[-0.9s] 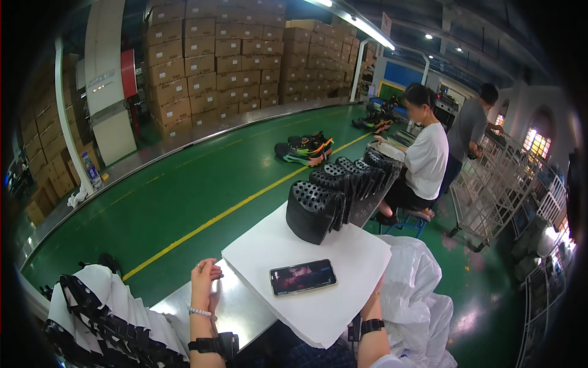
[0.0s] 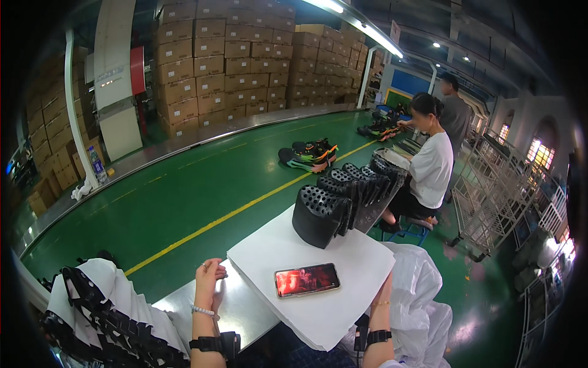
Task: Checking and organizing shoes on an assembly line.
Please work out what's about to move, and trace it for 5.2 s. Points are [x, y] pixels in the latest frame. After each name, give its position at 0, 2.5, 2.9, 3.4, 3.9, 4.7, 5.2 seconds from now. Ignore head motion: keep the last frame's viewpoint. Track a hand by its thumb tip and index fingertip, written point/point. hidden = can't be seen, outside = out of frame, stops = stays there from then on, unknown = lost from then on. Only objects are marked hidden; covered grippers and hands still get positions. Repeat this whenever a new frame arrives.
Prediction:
right hand: [390, 265]/[377, 257] [349, 306]/[336, 297] [343, 303]/[345, 291] [352, 297]/[345, 291] [346, 307]/[334, 302] [338, 309]/[320, 303] [328, 314]/[300, 315]

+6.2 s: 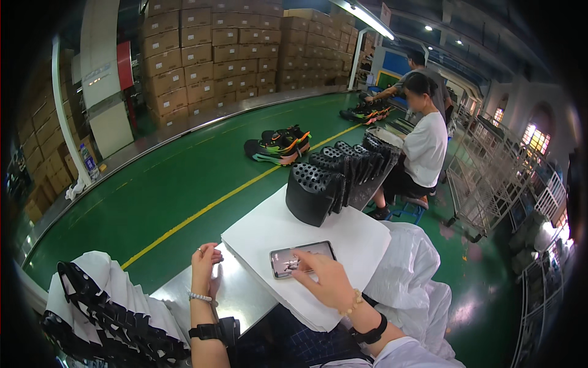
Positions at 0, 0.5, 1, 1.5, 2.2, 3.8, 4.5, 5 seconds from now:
left hand: [210, 245]/[217, 246] [212, 245]/[219, 246] [213, 245]/[219, 245] [212, 245]/[218, 244] [299, 246]/[280, 229] unknown
right hand: [294, 278]/[295, 255] [293, 277]/[300, 251] [327, 254]/[337, 233] unknown

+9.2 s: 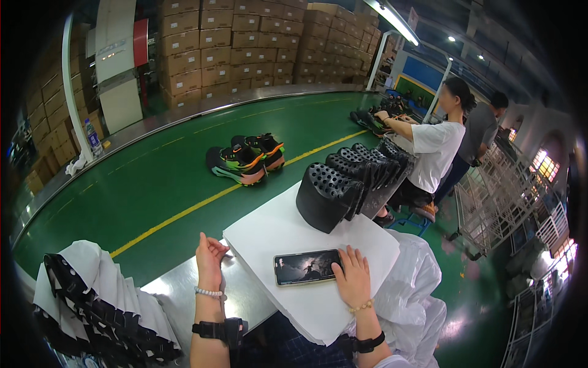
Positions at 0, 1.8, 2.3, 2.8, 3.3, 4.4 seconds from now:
left hand: [199, 233]/[216, 246] [214, 233]/[229, 254] [210, 233]/[227, 254] [209, 232]/[229, 251] stops

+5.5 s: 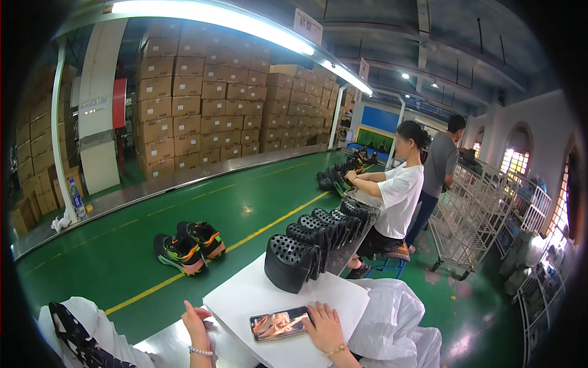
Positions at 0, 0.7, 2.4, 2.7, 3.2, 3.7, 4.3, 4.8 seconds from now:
left hand: [184, 301]/[206, 315] [184, 301]/[209, 317] [187, 301]/[208, 314] [190, 300]/[209, 314] [190, 301]/[209, 314] [196, 300]/[210, 314] stops

